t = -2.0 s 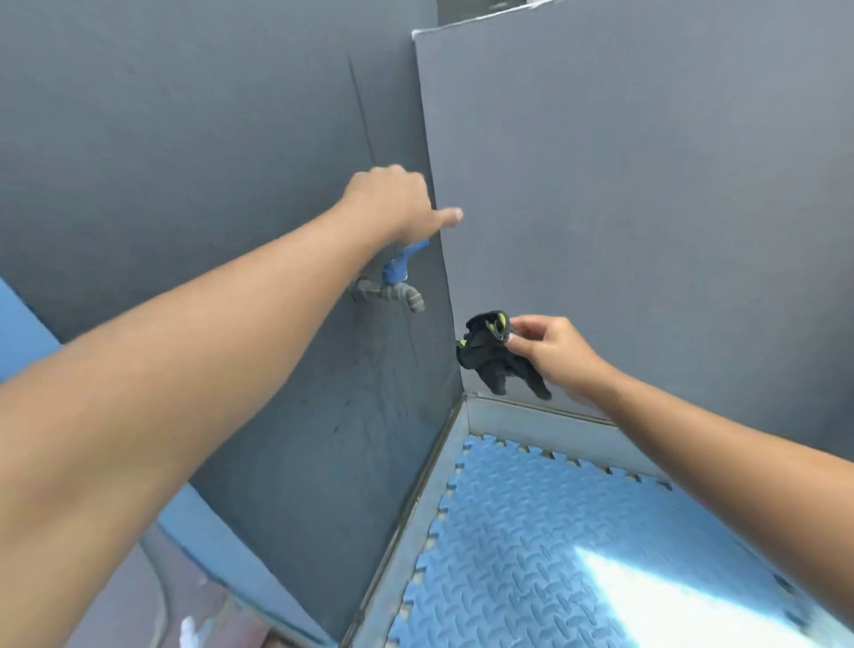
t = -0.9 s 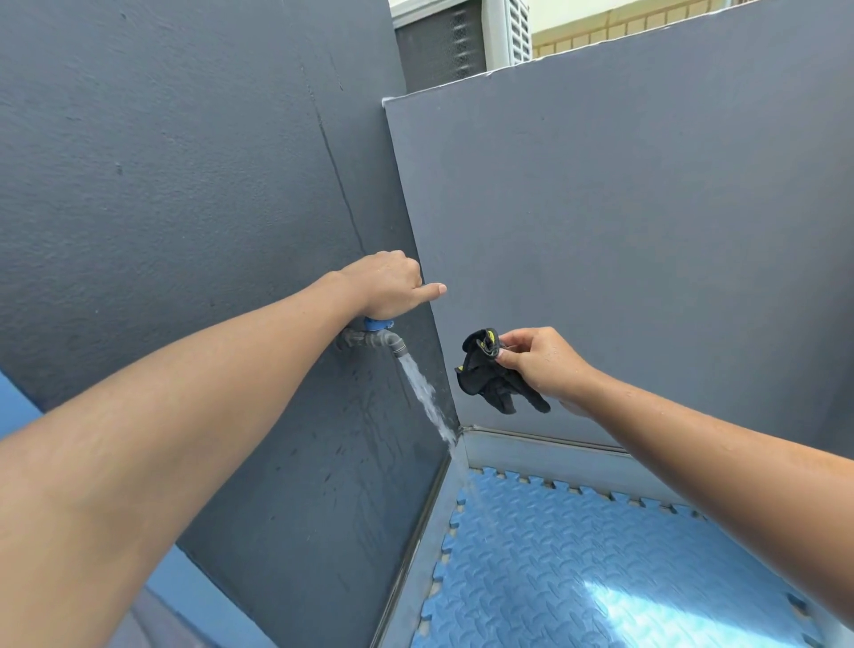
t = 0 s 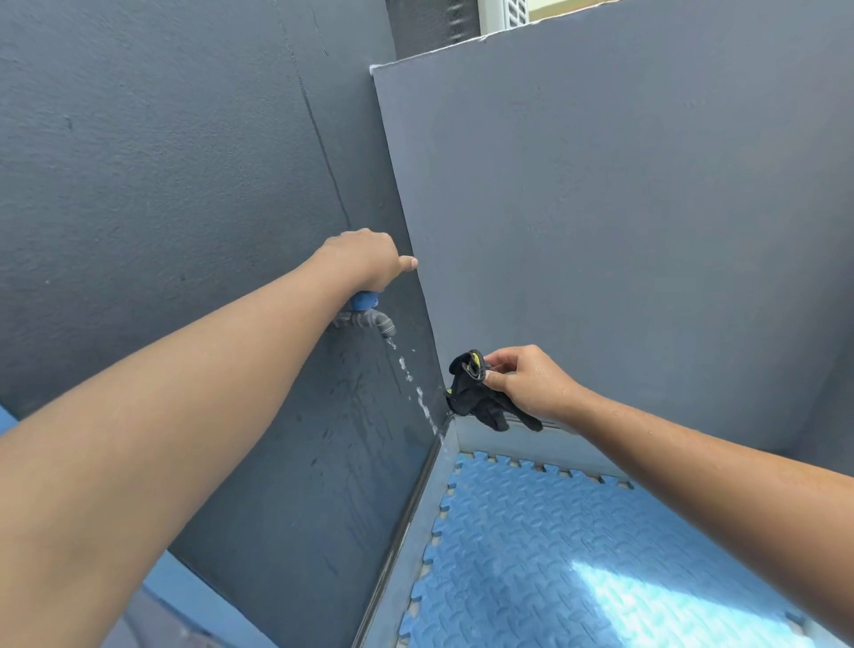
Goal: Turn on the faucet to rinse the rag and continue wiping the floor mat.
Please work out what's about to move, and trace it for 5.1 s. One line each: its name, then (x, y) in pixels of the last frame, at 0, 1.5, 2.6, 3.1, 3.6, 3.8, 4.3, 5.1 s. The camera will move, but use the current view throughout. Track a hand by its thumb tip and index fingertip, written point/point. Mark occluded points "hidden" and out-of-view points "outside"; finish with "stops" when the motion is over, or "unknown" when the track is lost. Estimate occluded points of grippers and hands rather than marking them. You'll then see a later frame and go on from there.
black rag with yellow trim: (482, 394) (603, 503) outside (689, 551) outside outside (700, 552) (673, 513)
left hand: (413, 257)/(373, 274) (452, 614)/(438, 582) stops
right hand: (482, 370)/(473, 373) (591, 524)/(589, 510) outside (727, 588)/(705, 560) outside outside (703, 595)/(705, 586) (703, 541)/(709, 535)

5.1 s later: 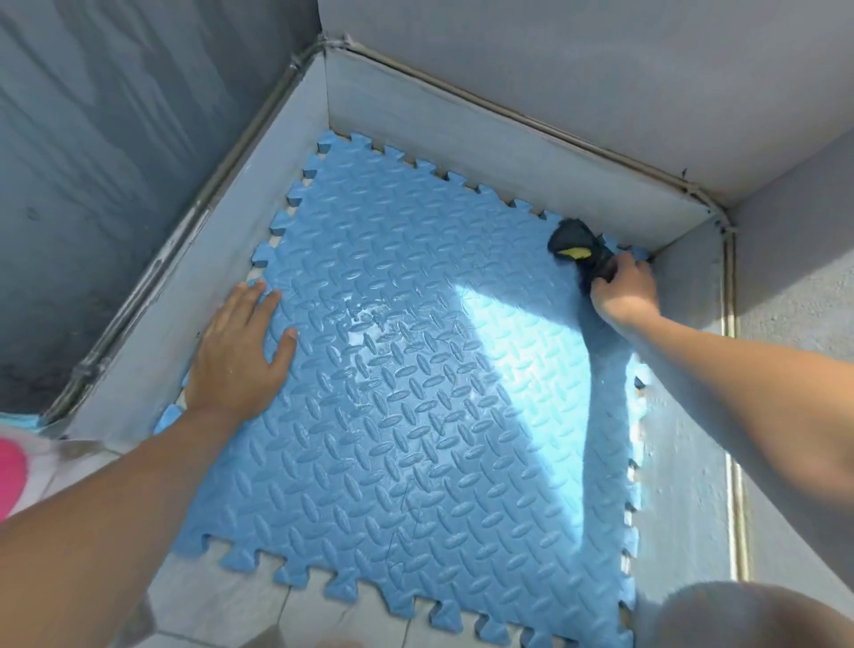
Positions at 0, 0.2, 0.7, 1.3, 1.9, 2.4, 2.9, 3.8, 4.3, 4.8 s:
black rag with yellow trim: (582, 253) (515, 227) (460, 257) (424, 256) (338, 446) (316, 484) (576, 282) (526, 240) (466, 330) (549, 346)
left hand: (288, 330)/(269, 294) (288, 329)/(270, 295) (289, 330)/(270, 294) (158, 483)/(153, 453) (123, 494)/(135, 479) (254, 400)/(254, 380) (275, 337)/(258, 307) stops
right hand: (601, 284)/(608, 279) (485, 260)/(491, 246) (510, 274)/(510, 249) (412, 288)/(422, 251) (397, 397)/(372, 373) (379, 465)/(343, 432) (614, 310)/(618, 288) (583, 262)/(576, 248) (464, 381)/(450, 337) (597, 340)/(595, 307)

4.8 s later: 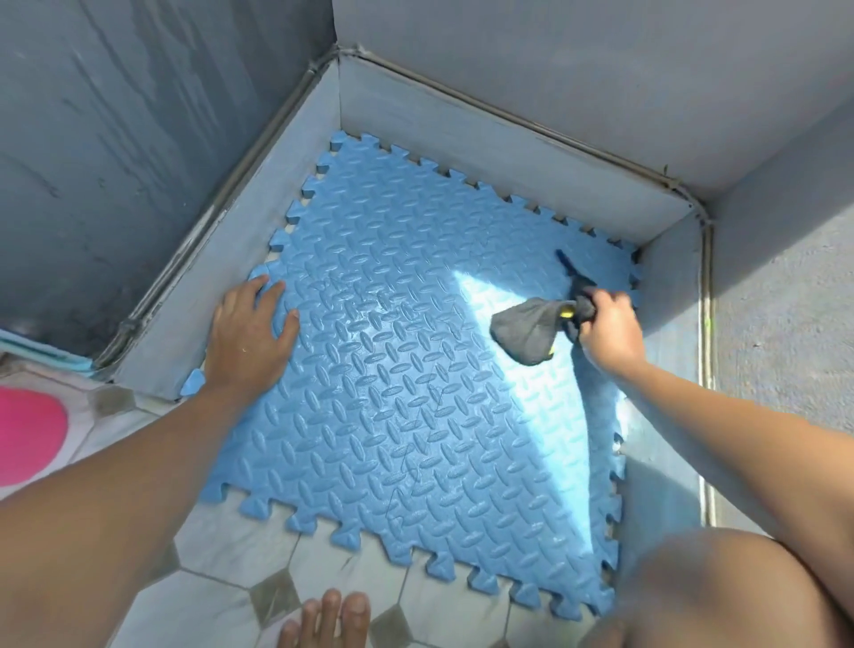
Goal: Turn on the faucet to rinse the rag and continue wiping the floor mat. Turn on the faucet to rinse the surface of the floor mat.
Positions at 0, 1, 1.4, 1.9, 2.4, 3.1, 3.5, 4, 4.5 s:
black rag with yellow trim: (540, 325) (238, 386) (64, 435) outside stops
blue foam floor mat: (424, 361) (424, 361) (424, 361) (424, 361) (450, 353) (438, 345) (337, 213) (258, 172) (264, 178)
pink spray bottle: (27, 434) (27, 434) outside outside stops
left hand: (290, 312)/(275, 286) (102, 443)/(50, 476) (5, 432)/outside (32, 498)/outside (206, 409)/(173, 407) (273, 234)/(216, 256) outside outside outside
right hand: (588, 324)/(586, 294) (281, 389)/(283, 371) (102, 418)/(115, 421) (27, 429)/(39, 387) (321, 345)/(287, 340) (259, 42)/(248, 62) unknown

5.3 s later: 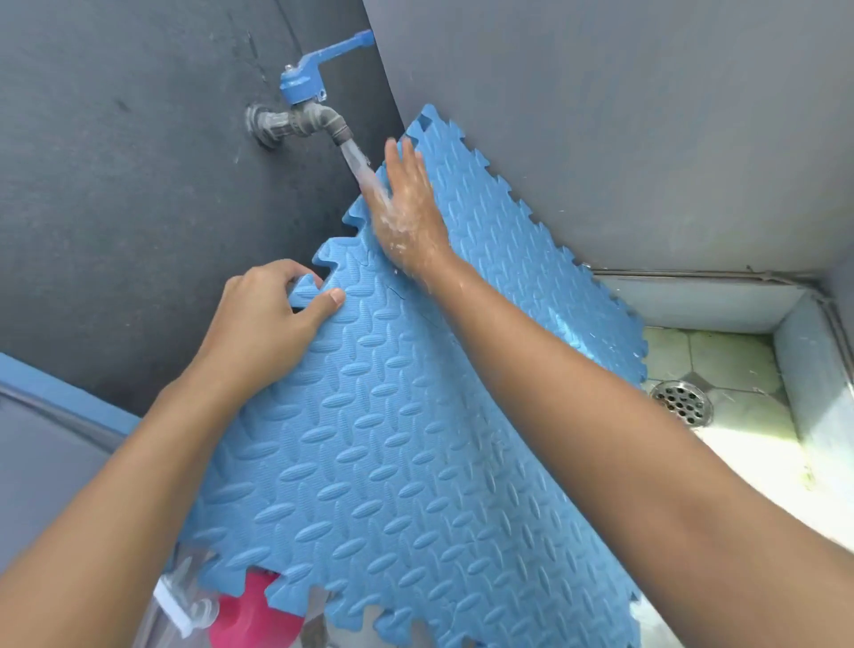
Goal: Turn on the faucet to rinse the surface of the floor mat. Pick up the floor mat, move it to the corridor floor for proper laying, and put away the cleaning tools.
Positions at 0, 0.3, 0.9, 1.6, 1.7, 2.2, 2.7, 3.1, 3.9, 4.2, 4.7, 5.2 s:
blue foam floor mat: (427, 401) (425, 403) (424, 378) (428, 372) (427, 371) (427, 409) (426, 409) (456, 422) (452, 483) (447, 506) (459, 529) outside
left hand: (339, 284)/(320, 287) (342, 286)/(325, 291) (345, 287)/(323, 278) (346, 293)/(330, 300) (346, 293)/(330, 298) (341, 288)/(331, 292) (338, 286)/(326, 292) (363, 321)/(335, 327) (264, 362)/(255, 367) (234, 366)/(233, 379) (168, 373)/(191, 374) unknown
right hand: (369, 169)/(388, 149) (512, 233)/(525, 227) (373, 400)/(406, 343) (334, 428)/(368, 367) (339, 463)/(368, 394) (436, 201)/(456, 178) (547, 317)/(571, 304) (463, 234)/(459, 241) (350, 2)/(381, 72) (363, 50)/(347, 49) (324, 31)/(329, 81) (173, 91)/(149, 121)

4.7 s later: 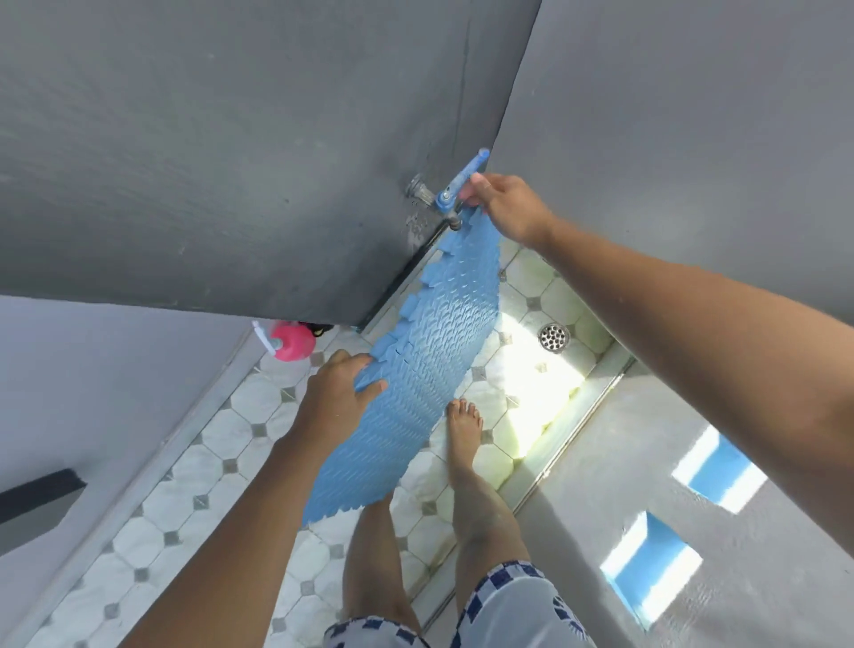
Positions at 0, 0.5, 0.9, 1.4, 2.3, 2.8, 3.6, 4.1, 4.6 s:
black rag with yellow trim: (319, 329) (319, 329) (319, 329) (319, 329) (319, 329) (319, 329) (319, 329) (323, 326) (271, 385)
blue foam floor mat: (414, 361) (338, 418) (291, 531) (305, 547) (290, 534) (282, 524) stops
pink spray bottle: (290, 341) (290, 341) (290, 341) (290, 341) (290, 341) (290, 341) (290, 341) (291, 339) (225, 415)
left hand: (382, 381)/(375, 362) (230, 529)/(221, 504) outside outside outside outside (267, 396)/(249, 396) (286, 345)/(277, 343) (202, 425)/(195, 422)
right hand: (476, 184)/(464, 210) (424, 363)/(407, 341) (136, 530)/(123, 529) outside outside (120, 622)/(105, 627) (324, 362)/(323, 353) (321, 326)/(318, 314) (273, 381)/(270, 373)

